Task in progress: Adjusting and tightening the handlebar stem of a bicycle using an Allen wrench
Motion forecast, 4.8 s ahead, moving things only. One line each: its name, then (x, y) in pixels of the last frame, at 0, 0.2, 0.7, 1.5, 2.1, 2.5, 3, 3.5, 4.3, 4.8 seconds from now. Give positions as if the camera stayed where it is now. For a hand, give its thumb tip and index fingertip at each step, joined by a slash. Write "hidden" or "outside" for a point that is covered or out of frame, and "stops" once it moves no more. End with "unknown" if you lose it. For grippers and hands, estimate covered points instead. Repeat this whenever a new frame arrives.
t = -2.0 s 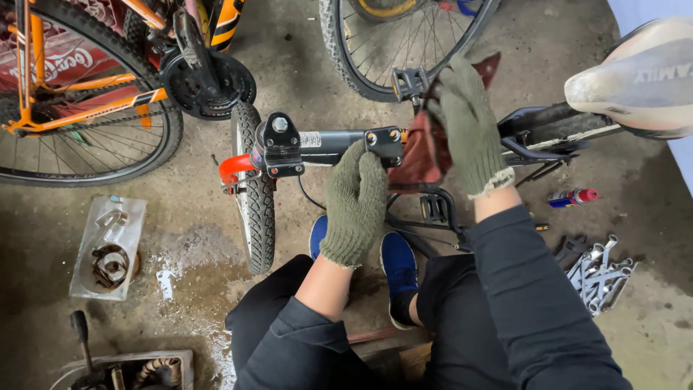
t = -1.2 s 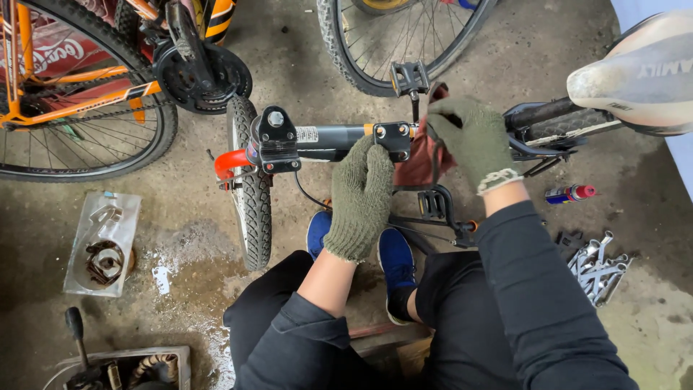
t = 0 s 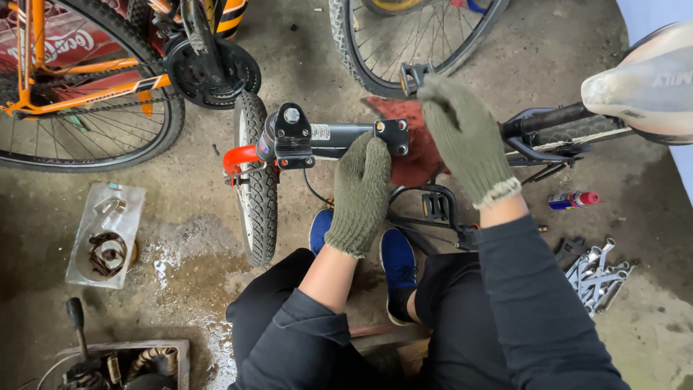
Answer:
red cloth rag: (414, 149) (432, 126) stops
black stem clamp plate: (391, 136) (415, 136) (483, 127) hidden hidden hidden hidden hidden hidden hidden
black handlebar with orange grips: (414, 221) (414, 221) (414, 221) (414, 221) (414, 221) (414, 221) (432, 211) (448, 213) (434, 250) (396, 300)
left hand: (384, 143)/(393, 139) (409, 145)/(413, 136) (392, 121)/(411, 128) (399, 113)/(418, 126) (407, 121)/(416, 115) (414, 124)/(430, 133) (458, 162)/(452, 160) (424, 197)/(416, 191) (407, 247)/(393, 234) (368, 270)/(350, 272)
right hand: (425, 109)/(420, 95) (429, 148)/(416, 111) (496, 122)/(501, 100) (446, 216)/(448, 208) (458, 195)/(450, 190) (429, 177)/(440, 186) (427, 195)/(437, 197) (447, 205)/(446, 212) (587, 253)/(590, 232) (500, 193)/(504, 181)

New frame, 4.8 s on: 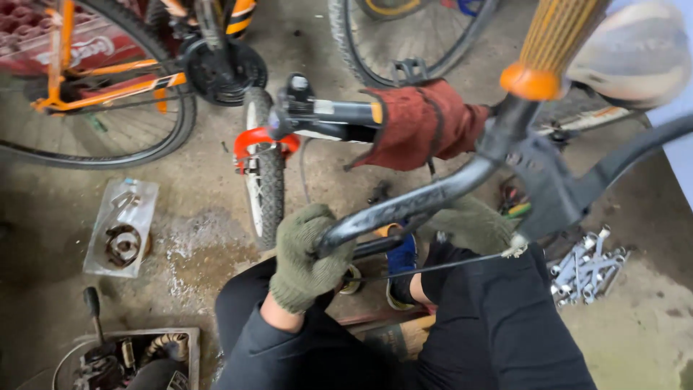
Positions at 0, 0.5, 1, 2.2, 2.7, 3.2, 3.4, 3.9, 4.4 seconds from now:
black stem clamp plate: hidden hidden hidden hidden hidden (402, 120) (358, 124) (316, 121) (300, 121)
black handlebar with orange grips: (363, 247) (315, 246) (303, 181) (253, 35) (263, 80) (290, 113) (287, 111) (282, 111) (275, 109)
left hand: (354, 245)/(339, 249) (313, 195)/(313, 213) (293, 166)/(292, 170) (268, 86)/(193, 40) (253, 94)/(253, 107) (245, 93)/(248, 96) (245, 91)/(244, 103) (248, 89)/(248, 96) (254, 93)/(256, 97)
right hand: (477, 173)/(481, 162) (389, 184)/(396, 167) (375, 135)/(378, 119) (358, 63)/(352, 37) (324, 59)/(317, 12) (378, 137)/(388, 99) (348, 147)/(337, 82) (321, 135)/(319, 82) (288, 130)/(291, 95)

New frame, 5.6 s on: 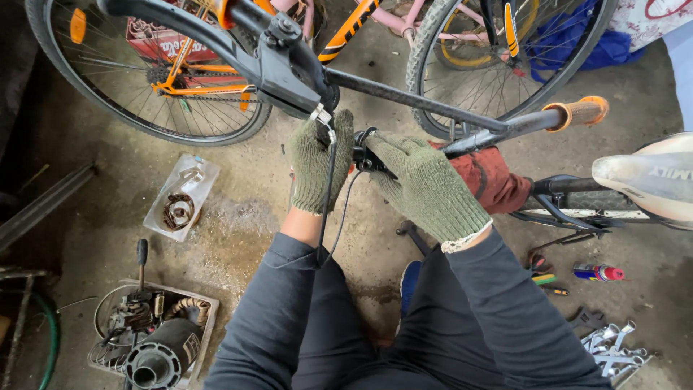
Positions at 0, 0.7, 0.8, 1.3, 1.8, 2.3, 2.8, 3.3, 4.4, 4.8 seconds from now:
black stem clamp plate: (368, 159) (366, 159) (366, 160) (367, 161) (367, 163) (365, 159) (367, 165) (375, 163) (395, 156) (395, 156)
left hand: (344, 117)/(343, 119) (342, 122)/(337, 137) (343, 122)/(335, 140) (348, 125)/(342, 128) (351, 124)/(343, 136) (344, 126)/(342, 138) (348, 128)/(342, 130) (351, 131)/(348, 125) (342, 124)/(339, 132) (338, 118)/(336, 125)
right hand: (377, 178)/(369, 141) (374, 181)/(363, 147) (368, 180)/(360, 144) (373, 179)/(364, 146) (372, 183)/(360, 151) (369, 180)/(358, 146) (372, 183)/(360, 151) (379, 185)/(371, 148) (390, 178)/(387, 134) (390, 180)/(390, 136)

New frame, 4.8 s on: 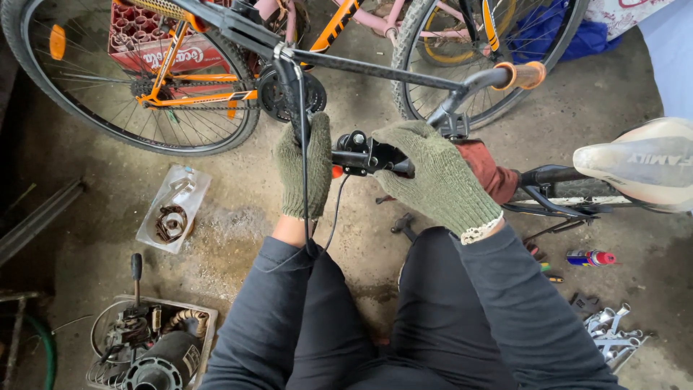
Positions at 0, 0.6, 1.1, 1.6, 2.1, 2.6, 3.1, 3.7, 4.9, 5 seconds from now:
black stem clamp plate: (381, 155) (385, 154) (389, 154) (449, 162) hidden hidden hidden hidden (393, 205) (391, 210)
left hand: (323, 120)/(322, 127) (330, 125)/(328, 136) (322, 114)/(318, 127) (326, 118)/(320, 118) (326, 115)/(327, 126) (330, 113)/(326, 125) (323, 101)/(314, 113) (326, 111)/(327, 122) (323, 109)/(319, 115) (325, 110)/(320, 110)
right hand: (377, 179)/(375, 135) (381, 181)/(374, 137) (382, 176)/(383, 129) (449, 171)/(452, 139) (388, 162)/(394, 153) (383, 163)/(387, 154) (376, 161)/(383, 151) (374, 169)/(383, 154) (384, 218)/(394, 183) (386, 223)/(391, 184)

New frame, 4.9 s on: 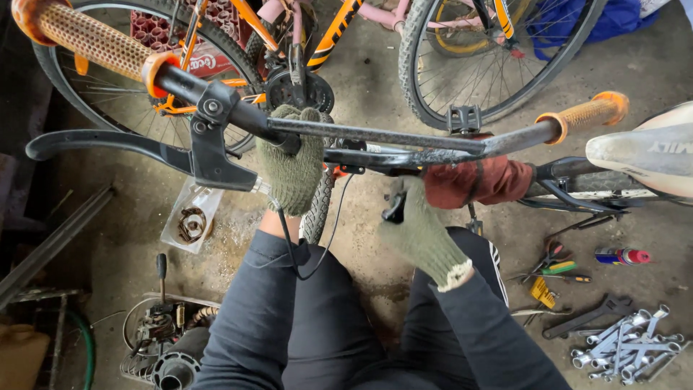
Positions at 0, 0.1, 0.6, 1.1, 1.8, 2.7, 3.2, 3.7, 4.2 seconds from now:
black stem clamp plate: (394, 208) (390, 215) (363, 159) (348, 161) (347, 162) (354, 162) (351, 159) (352, 158) (359, 157)
left hand: (314, 117)/(311, 122) (316, 117)/(311, 117) (316, 119)/(311, 130) (316, 120)/(309, 125) (323, 129)/(319, 131) (363, 149)/(351, 130) (362, 147)/(348, 132) (359, 146)/(350, 128) (343, 152)/(348, 127)
right hand: (384, 222)/(394, 186) (386, 228)/(390, 188) (360, 179)/(359, 118) (347, 184)/(340, 141) (340, 183)/(335, 142) (344, 177)/(332, 141) (346, 199)/(346, 178) (360, 185)/(359, 166) (351, 164)/(342, 151)

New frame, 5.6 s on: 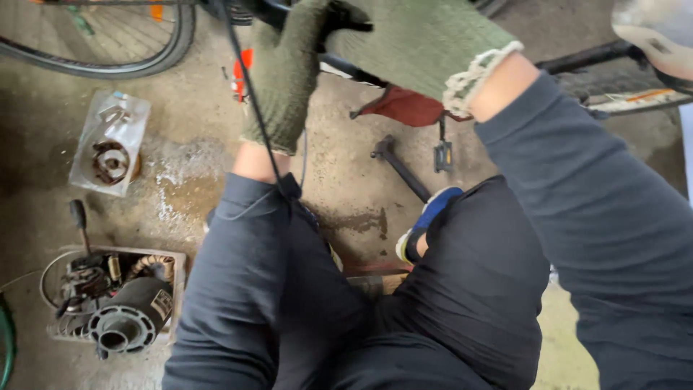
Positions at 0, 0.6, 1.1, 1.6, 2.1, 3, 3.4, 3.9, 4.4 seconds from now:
black stem clamp plate: (344, 18) hidden hidden (366, 26) (370, 25) (358, 19) (371, 21) (367, 11) outside
black handlebar with orange grips: (330, 16) (432, 10) (414, 16) (355, 22) (365, 23) (353, 16) (361, 20) (358, 13) outside
left hand: (317, 4)/outside (323, 33)/(332, 32) (320, 28)/(326, 34) (337, 3)/(339, 12) outside outside (353, 20)/(353, 28) (348, 3)/outside outside
right hand: (473, 34)/(457, 14) (444, 65)/(429, 49) unknown

